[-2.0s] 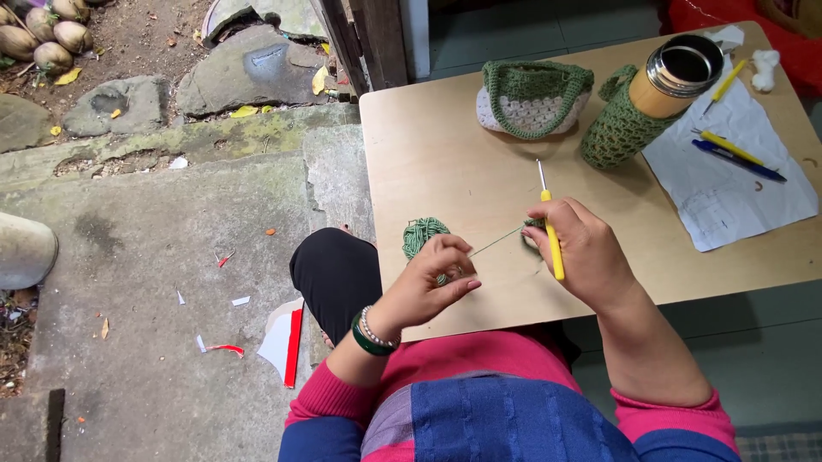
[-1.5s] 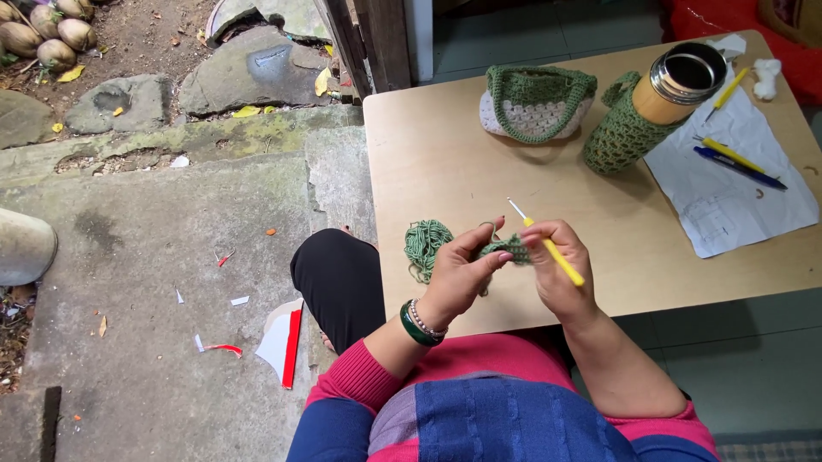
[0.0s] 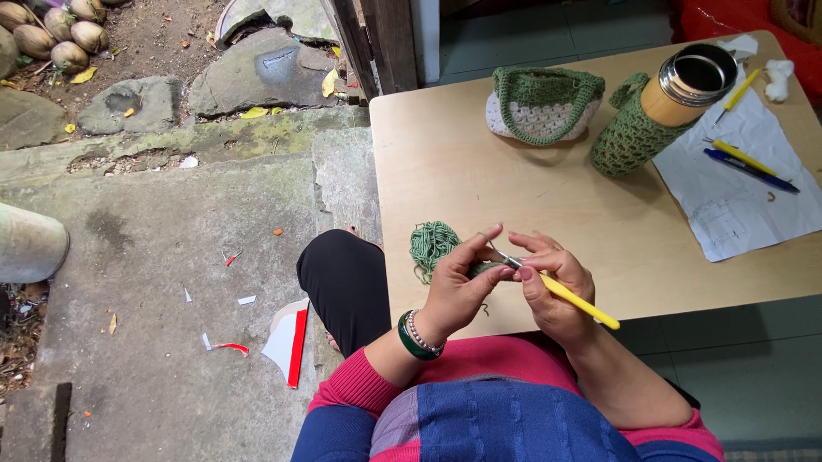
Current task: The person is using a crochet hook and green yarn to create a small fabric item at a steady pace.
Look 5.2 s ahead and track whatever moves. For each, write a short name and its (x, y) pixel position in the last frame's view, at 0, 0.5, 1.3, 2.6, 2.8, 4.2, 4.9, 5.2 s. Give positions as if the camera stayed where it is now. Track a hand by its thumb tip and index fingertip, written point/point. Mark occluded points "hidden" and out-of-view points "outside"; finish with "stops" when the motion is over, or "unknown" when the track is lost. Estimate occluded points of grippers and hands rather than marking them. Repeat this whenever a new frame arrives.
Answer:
yellow-handled crochet hook: (561, 291) (553, 305) (572, 255) (529, 328) (561, 329) (559, 274) (557, 282) (574, 297)
small green crochet piece: (496, 269) (500, 278) (508, 290) (491, 285) (488, 294) (498, 280) (499, 286) (492, 296)
left hand: (510, 269)/(499, 224) (505, 271)/(476, 214) (499, 281)/(487, 228) (498, 284)/(480, 230) (493, 289)/(500, 244) (504, 277)/(465, 213) (495, 280)/(455, 221) (496, 291)/(466, 223)
right hand: (519, 267)/(521, 267) (532, 281)/(533, 276) (544, 261)/(542, 260) (505, 292)/(508, 286) (508, 304)/(506, 299) (539, 264)/(522, 259) (543, 280)/(531, 270) (543, 298)/(534, 285)

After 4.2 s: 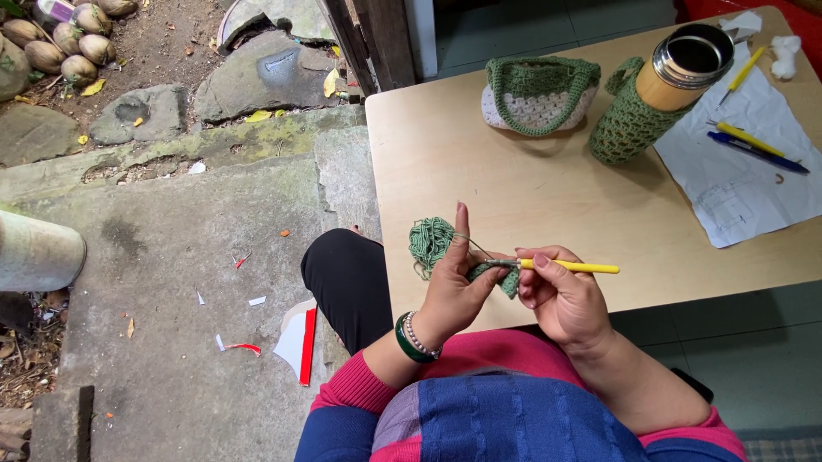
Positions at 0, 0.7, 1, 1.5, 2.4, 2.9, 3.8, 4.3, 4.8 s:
yellow-handled crochet hook: (560, 266) (558, 274) (573, 288) (578, 279) (582, 260) (546, 307) (567, 257) (546, 259) (567, 271)
small green crochet piece: (498, 273) (498, 279) (491, 290) (500, 298) (502, 290) (494, 281) (502, 275) stops
left hand: (503, 270)/(462, 207) (495, 273)/(453, 215) (495, 284)/(464, 217) (503, 296)/(494, 227) (496, 277)/(484, 227) (502, 281)/(478, 227) (499, 269)/(505, 237) (500, 264)/(472, 215) (496, 275)/(454, 215)
right hand: (539, 256)/(523, 251) (543, 272)/(531, 262) (542, 290)/(532, 277) (557, 282)/(540, 279) (548, 256)/(542, 256) (510, 280)/(509, 274) (548, 252)/(537, 253) (531, 251)/(521, 247) (543, 268)/(535, 259)

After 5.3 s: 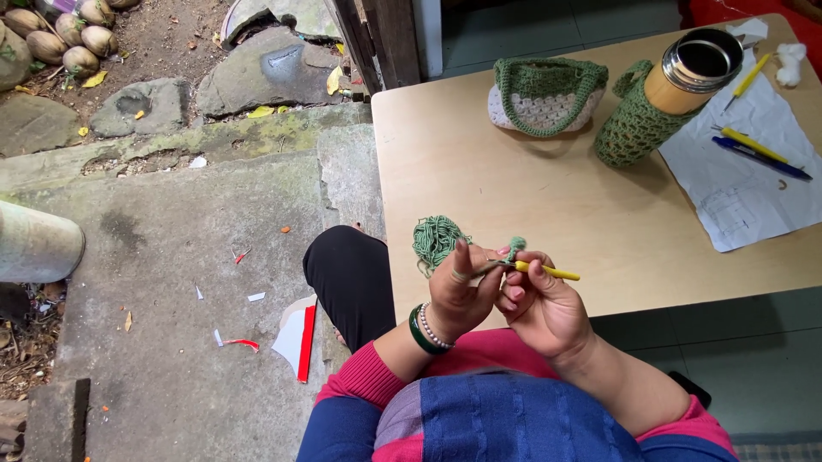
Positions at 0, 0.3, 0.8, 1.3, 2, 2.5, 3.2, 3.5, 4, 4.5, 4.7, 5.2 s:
yellow-handled crochet hook: (538, 268) (570, 280) (593, 291) (589, 282) (582, 253) (560, 294) (593, 309) (567, 262) (539, 264) (585, 286) (595, 291) (598, 300)
small green crochet piece: (507, 257) (505, 270) (504, 305) (506, 302) (512, 293) (508, 284) (506, 288) (511, 279) (502, 258) (510, 287) (513, 302) (492, 321)
left hand: (506, 265)/(464, 234) (503, 277)/(459, 212) (504, 300)/(491, 223) (508, 299)/(509, 231) (502, 278)/(497, 225) (509, 280)/(493, 222) (502, 282)/(498, 223) (511, 276)/(503, 222) (507, 260)/(464, 224) (508, 288)/(473, 216) (511, 301)/(493, 220) (497, 312)/(523, 241)
right hand: (533, 262)/(521, 255) (543, 280)/(535, 270) (556, 300)/(549, 288) (562, 289)/(552, 280) (555, 250)/(555, 253) (521, 280)/(521, 270) (555, 306)/(545, 293) (547, 255)/(540, 254) (533, 255)/(524, 250) (555, 287)/(550, 277) (561, 297)/(557, 286) (565, 308)/(559, 300)

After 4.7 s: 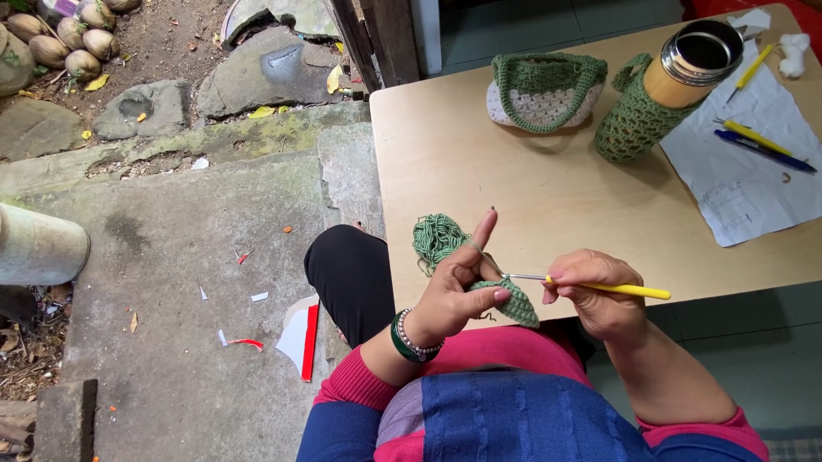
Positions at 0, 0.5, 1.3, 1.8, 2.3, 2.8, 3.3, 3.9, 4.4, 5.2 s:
yellow-handled crochet hook: (593, 286) (596, 296) (585, 253) (590, 277) (550, 324) (581, 273) (549, 260) (579, 280) (600, 288) (566, 251)
small green crochet piece: (511, 299) (490, 317) (513, 294) (515, 291) (496, 293) (511, 280) (505, 268) (506, 286) (496, 312) (515, 285)
left hand: (509, 298)/(490, 217) (494, 309)/(521, 237) (504, 278)/(501, 225) (507, 283)/(507, 230) (500, 284)/(511, 230) (498, 276)/(495, 217) (503, 262)/(468, 218) (501, 281)/(465, 214) (506, 302)/(504, 228) (507, 274)/(500, 225)
right hand: (559, 293)/(555, 282) (563, 304)/(556, 297) (561, 251)/(562, 252) (546, 270)/(545, 267) (511, 302)/(511, 300) (555, 271)/(546, 268) (534, 250)/(529, 249) (548, 283)/(545, 272) (567, 298)/(563, 291) (548, 245)/(547, 246)

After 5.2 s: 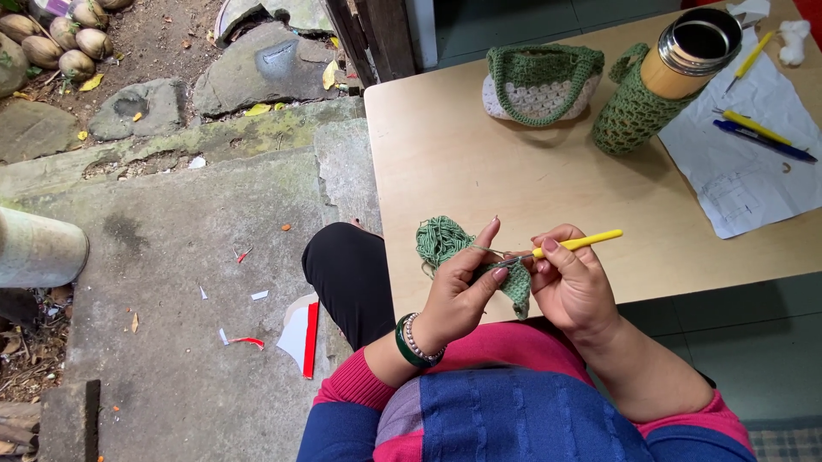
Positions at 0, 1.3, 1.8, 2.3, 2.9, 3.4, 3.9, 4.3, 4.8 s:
yellow-handled crochet hook: (565, 246) (540, 320) (589, 296) (556, 256) (547, 259) (562, 268) (534, 265) (570, 277) (592, 285)
small green crochet piece: (514, 282) (495, 287) (506, 289) (521, 273) (492, 263) (498, 262) (501, 254) (499, 273) (497, 305)
left hand: (506, 271)/(498, 222) (496, 268)/(502, 222) (490, 273)/(495, 220) (507, 268)/(490, 211) (501, 258)/(476, 212) (501, 266)/(463, 212) (501, 261)/(464, 231) (494, 277)/(461, 213) (498, 294)/(488, 225)
right hand: (547, 241)/(546, 242) (507, 297)/(506, 295) (553, 289)/(546, 284) (536, 249)/(531, 251) (527, 246)/(524, 245) (542, 265)/(535, 256) (531, 259)/(518, 253) (544, 283)/(535, 271) (562, 293)/(553, 284)

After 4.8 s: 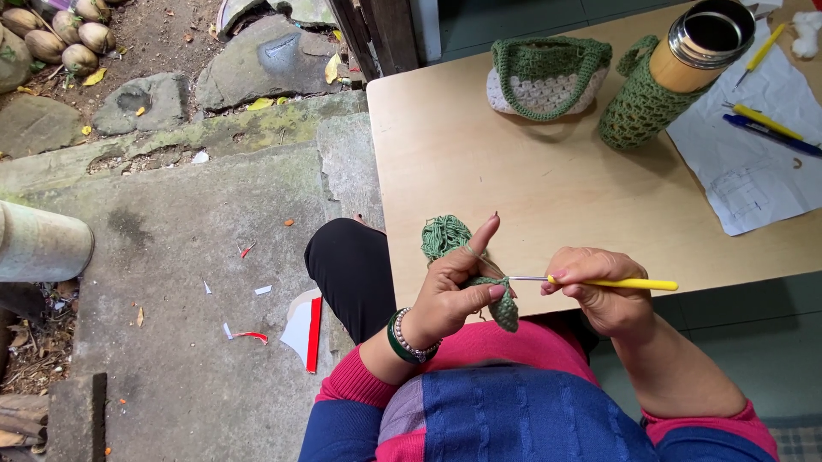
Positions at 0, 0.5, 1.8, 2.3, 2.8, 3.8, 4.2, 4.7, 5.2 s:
yellow-handled crochet hook: (597, 282) (573, 269) (594, 263) (594, 269) (583, 278) (591, 320) (584, 270) (557, 259) (548, 263)
small green crochet piece: (501, 302) (516, 295) (513, 285) (511, 289) (513, 287) (509, 293) (514, 278) (508, 283) (516, 249)
left hand: (501, 291)/(492, 221) (506, 282)/(496, 223) (494, 272)/(499, 224) (495, 273)/(497, 222) (496, 274)/(502, 226) (506, 280)/(506, 221) (512, 276)/(509, 217) (513, 272)/(491, 210) (512, 263)/(475, 216)
right hand: (567, 290)/(557, 281) (545, 268)/(535, 269) (554, 252)/(554, 252) (551, 262)/(550, 259) (538, 266)/(539, 263) (549, 314)/(544, 300) (558, 266)/(551, 264) (542, 252)/(539, 253) (542, 259)/(532, 254)

